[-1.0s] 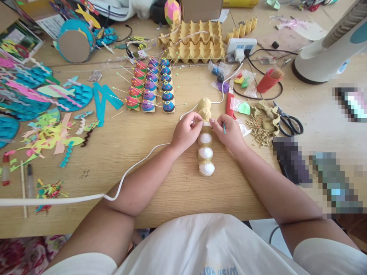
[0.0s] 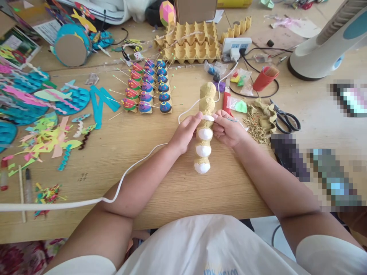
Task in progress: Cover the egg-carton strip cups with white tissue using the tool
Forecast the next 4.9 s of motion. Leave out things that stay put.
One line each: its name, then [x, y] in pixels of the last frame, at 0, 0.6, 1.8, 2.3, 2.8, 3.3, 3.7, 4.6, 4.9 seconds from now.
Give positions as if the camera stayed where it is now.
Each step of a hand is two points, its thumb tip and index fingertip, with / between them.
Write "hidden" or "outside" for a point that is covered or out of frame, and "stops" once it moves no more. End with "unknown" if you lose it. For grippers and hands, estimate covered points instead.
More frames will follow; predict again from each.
thin blue sculpting tool: [231, 119] [226, 121] [228, 123] [228, 123] [226, 123] [225, 124] [223, 123] [227, 125] [229, 124]

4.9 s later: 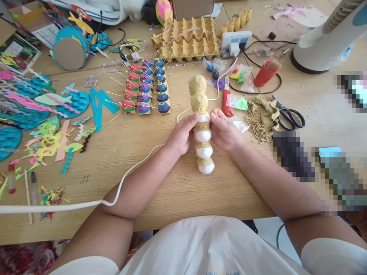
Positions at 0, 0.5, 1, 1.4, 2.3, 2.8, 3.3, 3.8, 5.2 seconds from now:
egg-carton strip with white-covered cups: [202, 125] [200, 124] [193, 120] [191, 120] [192, 122] [191, 122] [191, 122] [191, 122] [192, 119]
thin blue sculpting tool: [228, 123] [224, 122] [220, 126] [216, 136] [224, 115] [213, 126] [214, 123] [215, 125] [217, 128]
small piece of white tissue: [203, 118] [201, 116] [195, 111] [193, 111] [193, 112] [192, 112] [193, 112] [192, 112] [192, 109]
left hand: [197, 108]/[200, 118] [195, 105]/[202, 115] [185, 99]/[192, 111] [186, 101]/[188, 116] [186, 103]/[188, 113] [185, 100]/[187, 117] [185, 99]/[187, 114] [185, 102]/[187, 112] [183, 102]/[192, 110]
right hand: [207, 111]/[216, 119] [205, 113]/[215, 119] [199, 120]/[212, 124] [192, 142]/[212, 135] [211, 107]/[209, 117] [200, 137]/[207, 133] [196, 134]/[207, 130] [196, 133]/[208, 131] [200, 127]/[204, 125]

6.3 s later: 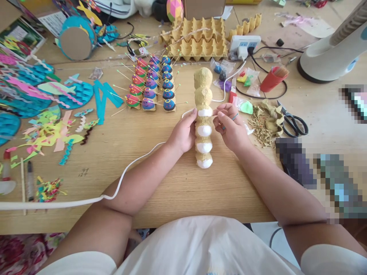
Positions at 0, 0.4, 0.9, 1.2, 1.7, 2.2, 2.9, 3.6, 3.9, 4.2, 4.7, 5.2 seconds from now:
egg-carton strip with white-covered cups: [204, 119] [208, 121] [211, 123] [211, 123] [210, 123] [208, 124] [208, 123] [206, 124] [205, 123] [208, 124] [208, 127] [207, 124]
small piece of white tissue: [205, 112] [209, 116] [213, 119] [213, 119] [212, 120] [210, 120] [209, 117] [207, 120] [206, 119] [211, 120] stops
left hand: [197, 103]/[205, 111] [205, 108]/[208, 116] [213, 115]/[204, 125] [213, 115]/[203, 125] [211, 112]/[207, 123] [210, 112]/[205, 124] [209, 114]/[209, 122] [203, 108]/[205, 116] [201, 101]/[207, 117] [212, 117]/[204, 124] [215, 119]/[202, 127] [210, 115]/[205, 122]
right hand: [213, 114]/[219, 111] [214, 114]/[218, 109] [217, 113]/[220, 112] [218, 112]/[222, 114] [219, 112]/[222, 115] [214, 117]/[220, 115] [214, 116]/[221, 115] [208, 122]/[217, 117] [211, 117]/[219, 116] [216, 111]/[221, 115] [210, 114]/[221, 117] [213, 115]/[220, 115]

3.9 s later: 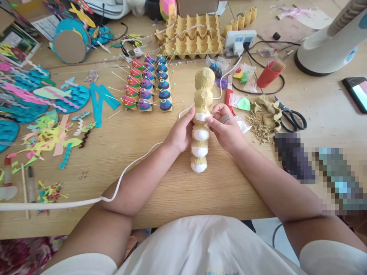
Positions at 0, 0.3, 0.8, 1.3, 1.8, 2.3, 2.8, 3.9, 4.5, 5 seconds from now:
egg-carton strip with white-covered cups: [201, 121] [204, 122] [205, 125] [204, 122] [205, 121] [205, 122] [203, 123] [205, 123] [206, 122] [205, 128]
left hand: [195, 100]/[204, 115] [208, 115]/[201, 123] [210, 117]/[199, 126] [205, 113]/[202, 120] [207, 114]/[202, 121] [208, 115]/[199, 125] [204, 114]/[196, 124] [202, 113]/[198, 123] [203, 114]/[199, 124] [204, 114]/[206, 120]
right hand: [206, 116]/[215, 113] [211, 109]/[217, 113] [205, 113]/[217, 115] [208, 113]/[216, 113] [205, 115]/[217, 113] [205, 116]/[214, 111] [209, 114]/[210, 107] [205, 117]/[212, 108] [212, 110]/[213, 106] [213, 113]/[215, 112]

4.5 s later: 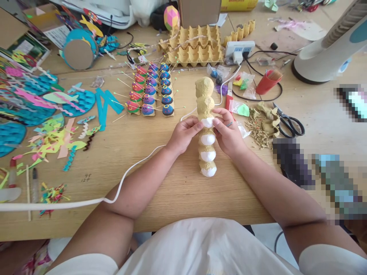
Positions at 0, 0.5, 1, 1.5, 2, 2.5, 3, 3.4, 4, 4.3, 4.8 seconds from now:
egg-carton strip with white-covered cups: [206, 128] [206, 133] [206, 135] [204, 134] [204, 136] [204, 136] [205, 137] [205, 136] stops
thin blue sculpting tool: [229, 125] [226, 123] [224, 124] [223, 124] [223, 124] [216, 131] [214, 135] [214, 133] [214, 132] [220, 124] [220, 124]
small piece of white tissue: [208, 122] [207, 126] [206, 129] [206, 127] [205, 128] [206, 129] [207, 130] [206, 128] [205, 127] stops
left hand: [204, 120]/[200, 129] [205, 120]/[207, 126] [204, 121]/[206, 125] [204, 117]/[208, 124] [206, 121]/[208, 125] [205, 122]/[208, 126] [207, 123]/[210, 126] [206, 120]/[209, 126] [203, 121]/[208, 124] [203, 122]/[207, 124] [201, 120]/[207, 121]
right hand: [212, 116]/[213, 112] [213, 119]/[215, 118] [210, 122]/[215, 122] [210, 120]/[214, 121] [210, 120]/[214, 123] [211, 118]/[215, 124] [206, 122]/[214, 123] [208, 120]/[215, 124] [209, 120]/[214, 123] [206, 123]/[213, 122] [206, 121]/[213, 121]

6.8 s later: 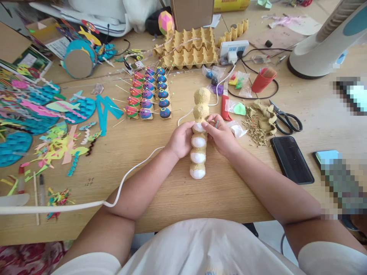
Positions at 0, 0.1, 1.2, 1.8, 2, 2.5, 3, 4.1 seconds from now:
thin blue sculpting tool: [216, 125] [216, 125] [222, 122] stops
small piece of white tissue: [198, 127] [199, 127] [203, 120] stops
left hand: [197, 120]/[202, 123] [198, 120]/[202, 123] [201, 115]/[202, 123] [201, 117]/[202, 126] [204, 120]/[199, 129] [201, 116]/[200, 126] [186, 107]/[199, 122] [201, 121]/[199, 126]
right hand: [200, 120]/[209, 122] [200, 121]/[209, 122] [206, 117]/[213, 118] [205, 115]/[211, 117] [204, 116]/[211, 118] [206, 115]/[212, 117] [207, 114]/[213, 117] [204, 120]/[209, 115]

